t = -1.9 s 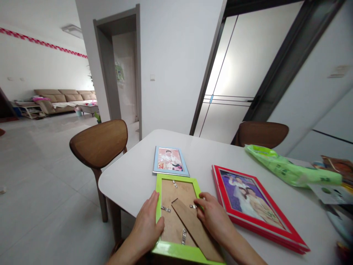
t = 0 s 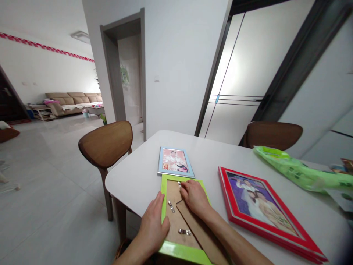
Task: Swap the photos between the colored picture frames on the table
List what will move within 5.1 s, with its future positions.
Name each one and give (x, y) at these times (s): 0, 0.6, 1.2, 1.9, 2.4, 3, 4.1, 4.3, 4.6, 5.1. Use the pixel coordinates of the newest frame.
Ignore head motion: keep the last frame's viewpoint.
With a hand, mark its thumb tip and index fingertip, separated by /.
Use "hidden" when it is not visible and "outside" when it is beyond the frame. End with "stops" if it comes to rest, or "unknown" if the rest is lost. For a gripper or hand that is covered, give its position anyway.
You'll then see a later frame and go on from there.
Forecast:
lime green picture frame: (186, 214) (187, 213) (190, 217) (190, 217) (190, 217) (193, 212) (186, 214) stops
brown backing board with stand: (185, 213) (185, 213) (177, 202) (182, 208) (139, 197) (125, 194) stops
blue photo of woman in gown: hidden hidden hidden (207, 211) (207, 211) (194, 211) (155, 205) (155, 205) (156, 206) (178, 196)
left hand: (164, 218)/(163, 195) (165, 218)/(163, 195) (167, 198)/(168, 193) (171, 198)/(174, 200) (132, 190)/(133, 192) (167, 217)/(166, 195) (135, 218)/(138, 204) (141, 227)/(145, 208) (146, 240)/(159, 213) (166, 200)/(168, 189)
right hand: (183, 187)/(181, 188) (187, 209)/(185, 197) (189, 212)/(184, 197) (209, 205)/(203, 194) (203, 217)/(199, 214) (211, 200)/(213, 186) (198, 201)/(196, 191) (180, 199)/(180, 189) (168, 198)/(165, 192) (197, 191)/(188, 185)

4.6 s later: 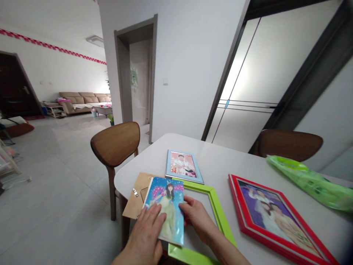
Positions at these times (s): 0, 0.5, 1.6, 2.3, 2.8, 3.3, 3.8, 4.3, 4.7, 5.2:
brown backing board with stand: (139, 195) (139, 195) (139, 195) (171, 196) (202, 215) (205, 216) (205, 217) (199, 212) stops
blue photo of woman in gown: (165, 208) (189, 201) (196, 218) (204, 203) hidden hidden hidden hidden hidden hidden
left hand: (155, 242)/(168, 216) (178, 203)/(179, 193) (164, 244)/(170, 211) (160, 218)/(163, 203) (207, 256)/(205, 234) outside/(198, 235) outside/(194, 245) outside/(193, 250) outside/(193, 251) outside/(191, 245)
right hand: (178, 202)/(174, 196) (208, 197)/(198, 190) (208, 202)/(210, 200) (181, 215)/(176, 197) (224, 248)/(218, 232) (217, 222)/(212, 213) (212, 222)/(205, 214) (182, 211)/(180, 215) (181, 214)/(182, 221) (214, 261)/(195, 254)

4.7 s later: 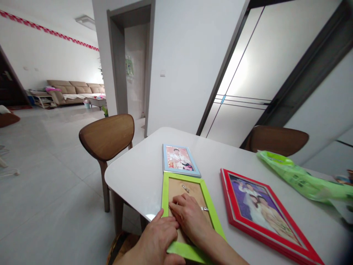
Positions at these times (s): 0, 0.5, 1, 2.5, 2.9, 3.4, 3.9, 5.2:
lime green picture frame: (188, 211) (187, 209) (187, 213) (244, 192) (263, 202) (258, 205) stops
blue photo of woman in gown: hidden hidden hidden (246, 192) (264, 201) (258, 203) stops
light blue picture frame: (180, 160) (180, 160) (180, 160) (180, 160) (180, 160) (181, 158) (180, 201) (179, 204)
pink photo of person in white: (180, 159) (180, 159) (180, 159) (180, 159) (180, 159) (181, 156) (180, 199) hidden
left hand: outside/(181, 243) outside/(180, 239) outside/(179, 240) (256, 226)/(226, 184) (248, 222)/(245, 205) (195, 181)/(193, 167) (183, 253)/(187, 231) (163, 244)/(164, 217)
right hand: (171, 208)/(172, 215) (201, 253)/(183, 248) (188, 189)/(183, 189) (268, 197)/(253, 184) (291, 203)/(282, 196) (240, 224)/(232, 207) (205, 208)/(204, 194) (183, 227)/(173, 213)

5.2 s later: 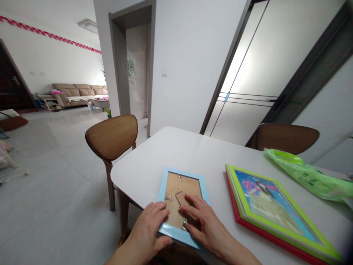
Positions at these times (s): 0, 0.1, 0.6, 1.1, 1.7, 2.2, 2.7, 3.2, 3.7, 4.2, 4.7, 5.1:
light blue picture frame: (184, 202) (184, 202) (185, 202) (187, 205) (187, 204) (190, 203) (191, 207) (189, 201) (194, 199) (189, 201) (191, 203) (191, 198)
brown backing board with stand: (184, 201) (184, 200) (186, 200) (187, 205) (187, 203) (189, 204) (191, 199) (147, 188) (134, 186) stops
pink photo of person in white: hidden hidden hidden hidden hidden hidden hidden (189, 201) (194, 198) (162, 184) (157, 191) (156, 187)
left hand: (169, 241)/(171, 215) (172, 243)/(175, 226) (172, 243)/(173, 229) (171, 243)/(173, 229) (173, 244)/(175, 226) (177, 241)/(176, 223) (176, 214)/(174, 191) (135, 186)/(135, 179) (164, 198)/(164, 180) (150, 187)/(153, 173) (140, 200)/(141, 190) (161, 216)/(167, 192)
right hand: (189, 225)/(178, 211) (187, 227)/(177, 218) (169, 196)/(167, 197) (190, 196)/(185, 190) (187, 182)/(183, 183) (187, 190)/(186, 184) (195, 202)/(191, 194) (208, 204)/(209, 192) (214, 196)/(217, 179) (211, 198)/(212, 185) (203, 198)/(202, 187) (168, 185)/(166, 178)

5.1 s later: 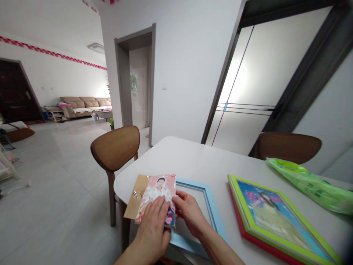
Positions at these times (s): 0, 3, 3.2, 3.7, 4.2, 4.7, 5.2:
brown backing board with stand: (138, 196) (158, 192) (168, 187) (200, 205) (197, 205) (197, 207) (195, 204)
pink photo of person in white: (159, 198) (197, 207) (197, 207) hidden hidden hidden hidden
left hand: (164, 228)/(170, 203) (139, 211)/(137, 194) (150, 212)/(148, 193) (186, 233)/(187, 220) (192, 252)/(188, 231) stops
right hand: (171, 196)/(168, 189) (154, 210)/(156, 199) (169, 212)/(167, 201) (209, 232)/(202, 219) (212, 206)/(207, 205) (210, 207)/(208, 212) (200, 240)/(190, 237)

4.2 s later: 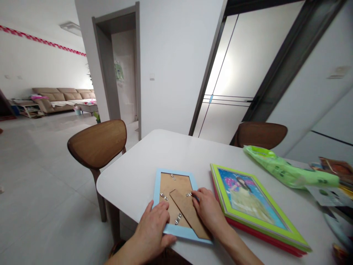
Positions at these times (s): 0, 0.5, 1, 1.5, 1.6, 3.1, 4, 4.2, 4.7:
lime green picture frame: (249, 201) (249, 201) (249, 201) (249, 201) (249, 201) (249, 201) (253, 222) (203, 189) (175, 173)
light blue picture frame: (179, 201) (180, 203) (179, 200) (178, 201) (177, 201) (228, 181) (252, 191) (204, 166) (172, 154)
brown backing board with stand: (178, 199) (180, 201) (177, 200) (178, 200) (177, 199) (189, 181) hidden hidden hidden
pink photo of person in white: hidden hidden hidden hidden hidden (237, 181) (253, 190) (204, 166) (172, 154)
red picture frame: (256, 235) (256, 235) (256, 235) (256, 235) (256, 235) (256, 235) (252, 228) (202, 194) (175, 177)
left hand: (175, 242)/(171, 223) (175, 242)/(171, 223) (173, 242)/(171, 225) (173, 243)/(171, 221) (173, 244)/(170, 222) (242, 215)/(219, 187) (226, 196)/(223, 191) (185, 171)/(185, 171) (156, 156)/(154, 153)
right hand: (195, 196)/(190, 195) (193, 197)/(191, 202) (182, 230)/(173, 229) (162, 198)/(161, 206) (162, 199)/(161, 205) (244, 183)/(239, 172) (272, 201)/(261, 205) (218, 173)/(216, 171) unknown

